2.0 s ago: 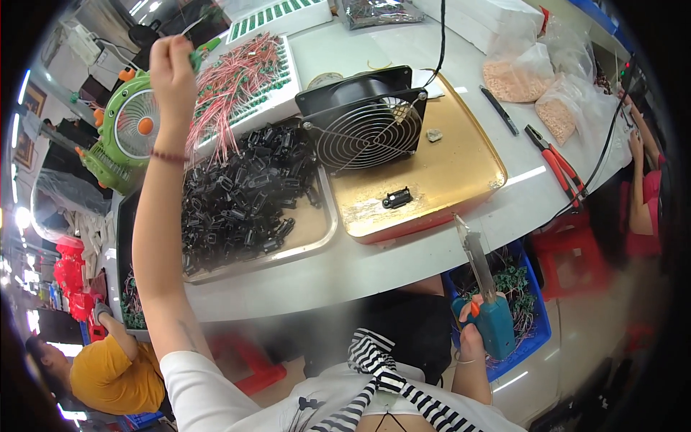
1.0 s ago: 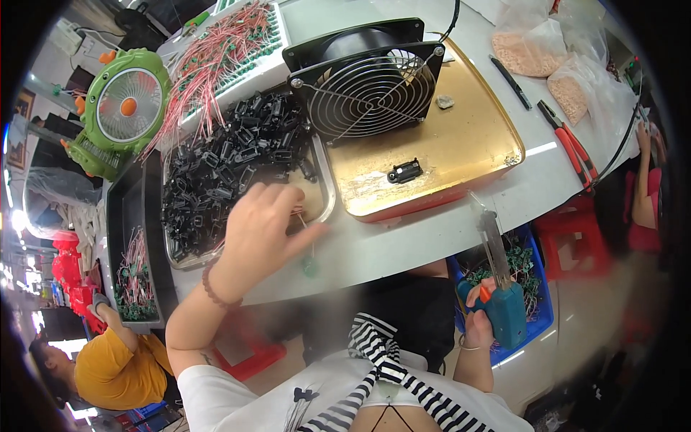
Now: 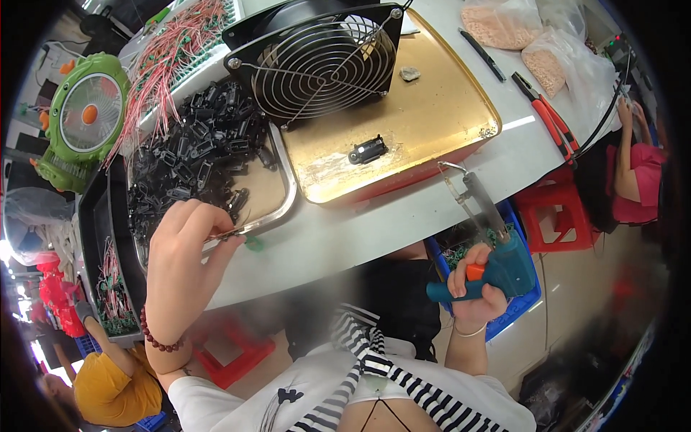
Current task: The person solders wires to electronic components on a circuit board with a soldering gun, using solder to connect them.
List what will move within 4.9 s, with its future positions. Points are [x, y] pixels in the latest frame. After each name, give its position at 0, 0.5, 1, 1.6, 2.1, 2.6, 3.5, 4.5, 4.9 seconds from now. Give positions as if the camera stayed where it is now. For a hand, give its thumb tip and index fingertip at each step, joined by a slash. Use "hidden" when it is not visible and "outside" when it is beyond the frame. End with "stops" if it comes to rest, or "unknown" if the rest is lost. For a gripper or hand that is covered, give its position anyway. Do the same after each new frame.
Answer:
teal soldering gun: [504, 253] [505, 256] [509, 259] [489, 264] [473, 268] [474, 267] [476, 266] [472, 265] [478, 268]
green circuit board with wires: [225, 234] [246, 237] [276, 197] [309, 156] [323, 166] [325, 164] [329, 162] [335, 160] [335, 160]
left hand: [231, 242]/[221, 232] [255, 249]/[275, 238] [337, 165]/[335, 165] [337, 151]/[332, 146] [344, 155]/[340, 147] unknown
right hand: [488, 291]/[477, 257] [484, 296]/[477, 259] [485, 296]/[482, 259] [461, 292]/[466, 255] [440, 284]/[445, 262] [438, 283]/[443, 269] [436, 287]/[439, 280] [436, 293]/[447, 253] [440, 293]/[450, 267]

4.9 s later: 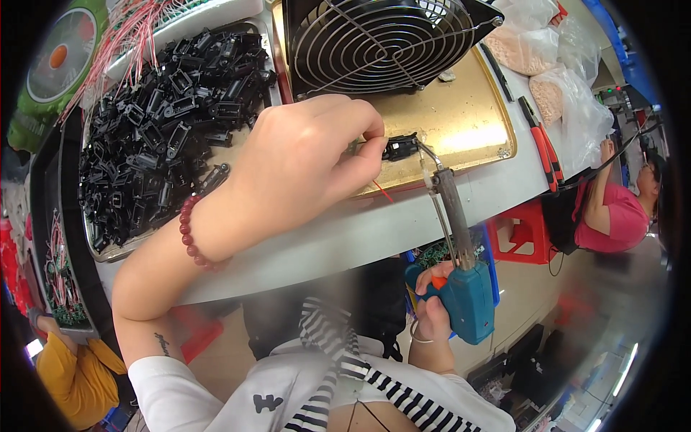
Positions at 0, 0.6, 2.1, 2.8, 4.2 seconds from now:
green circuit board with wires: [353, 147] [354, 147] [356, 147] hidden [334, 106]
left hand: [371, 142]/[364, 137] [371, 143]/[364, 138] [374, 144]/[364, 134] [372, 149]/[374, 129] [357, 152]/[361, 148]
right hand: [430, 300]/[437, 272] [427, 297]/[430, 281] [436, 308]/[452, 259] [439, 308]/[454, 261] [432, 298]/[443, 273]

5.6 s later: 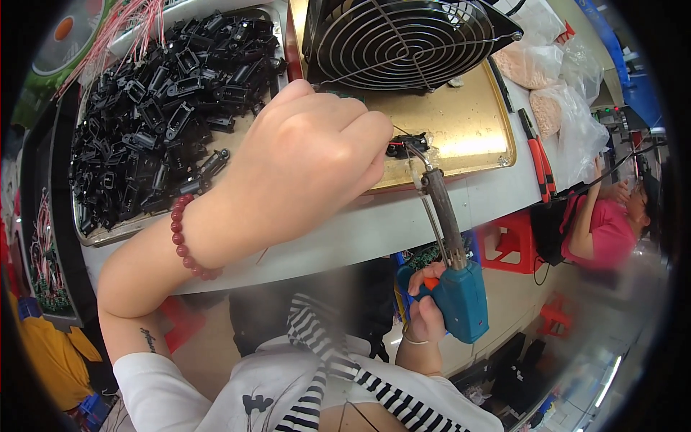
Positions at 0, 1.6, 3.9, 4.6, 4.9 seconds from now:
teal soldering gun: [460, 279] [458, 278] [462, 281] [469, 281] [474, 283]
green circuit board with wires: [348, 96] [338, 94] [337, 94] [336, 94] [220, 93]
left hand: [363, 142]/[370, 140] [367, 142]/[371, 141] [368, 142]/[373, 141] [368, 143]/[373, 141] [357, 143]/[352, 123]
right hand: [425, 302]/[428, 270] [422, 300]/[422, 282] [424, 304]/[434, 260] [430, 309]/[447, 263] [437, 308]/[451, 268]

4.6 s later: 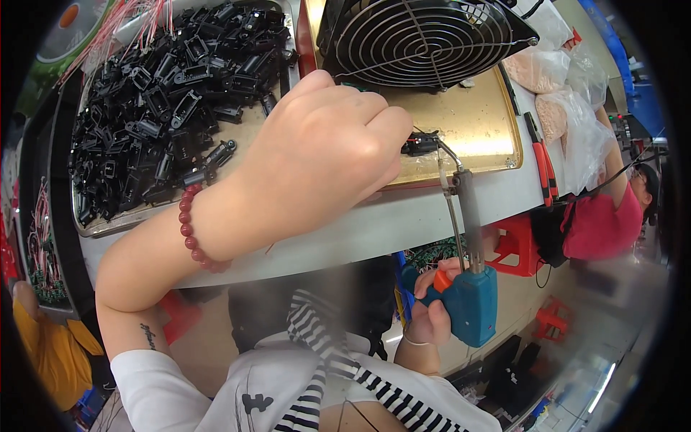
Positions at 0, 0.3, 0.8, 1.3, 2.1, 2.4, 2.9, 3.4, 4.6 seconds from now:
teal soldering gun: [473, 281] [478, 283] [475, 280] [477, 275] [472, 261] [473, 257] [472, 264] [473, 264] [466, 273]
green circuit board with wires: [350, 87] [232, 80] [56, 126] hidden [41, 257] [47, 276] hidden hidden hidden
black plastic housing: [420, 143] [424, 142] [434, 148] [26, 117] hidden hidden hidden hidden hidden
left hand: [380, 138]/[386, 137] [371, 138]/[368, 117] [383, 159]/[382, 122] unknown
right hand: [435, 308]/[452, 262] [440, 307]/[455, 267] [444, 305]/[457, 266] [445, 295]/[460, 254] [443, 284]/[451, 243] [444, 280]/[453, 239] [443, 287]/[452, 246] [445, 284]/[458, 245] [433, 296]/[447, 260]

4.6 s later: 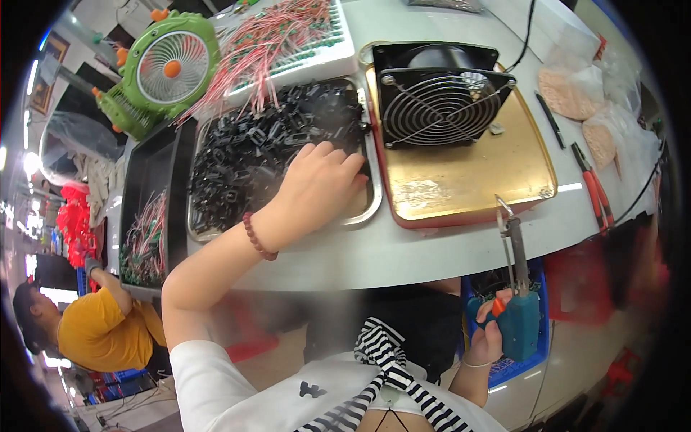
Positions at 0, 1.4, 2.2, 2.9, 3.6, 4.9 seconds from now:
black plastic housing: hidden hidden hidden hidden [309, 198] [451, 188]
left hand: [348, 179]/[354, 169] [406, 193]/[406, 183] [373, 194]/[384, 180] [335, 194]/[354, 181] [324, 191]/[329, 183] [386, 180]/[395, 170]

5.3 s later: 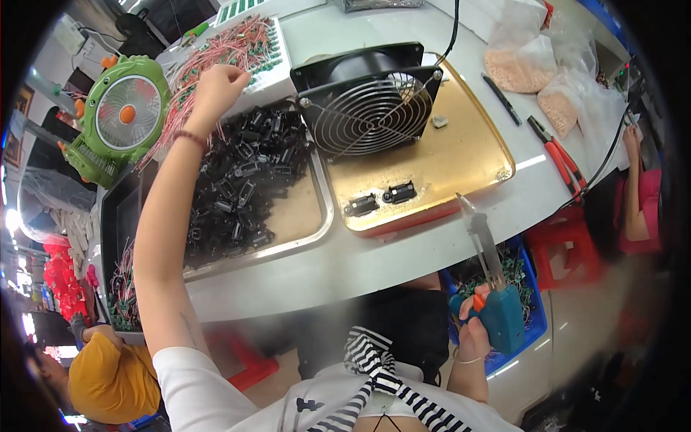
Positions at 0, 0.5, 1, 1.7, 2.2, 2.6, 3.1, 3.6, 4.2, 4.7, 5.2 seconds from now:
teal soldering gun: [500, 299] [499, 294] [495, 294] [498, 296] [502, 299] [504, 300] [499, 296] [490, 303] [472, 312] [482, 312] [484, 308]
green circuit board with wires: hidden [190, 30] [38, 223] [290, 220] [331, 214] [343, 205] [331, 214] [323, 204] [335, 211] [342, 210] [347, 209]
left hand: [247, 76]/[241, 80] [182, 26]/[194, 38] [60, 242]/[85, 239] [299, 232]/[285, 208] [326, 224]/[335, 224] [353, 219]/[338, 233] [342, 223]/[346, 224] [348, 207]/[344, 204] [352, 203]/[340, 203] [358, 202]/[343, 204] [362, 200]/[347, 202]
right hand: [469, 322]/[480, 288] [470, 319]/[481, 285] [466, 318]/[478, 282] [469, 318]/[479, 285] [472, 319]/[483, 286] [473, 320]/[489, 283] [466, 321]/[479, 283] [455, 326]/[464, 287] [437, 328]/[449, 308] [443, 329]/[450, 316] [446, 327]/[448, 323]

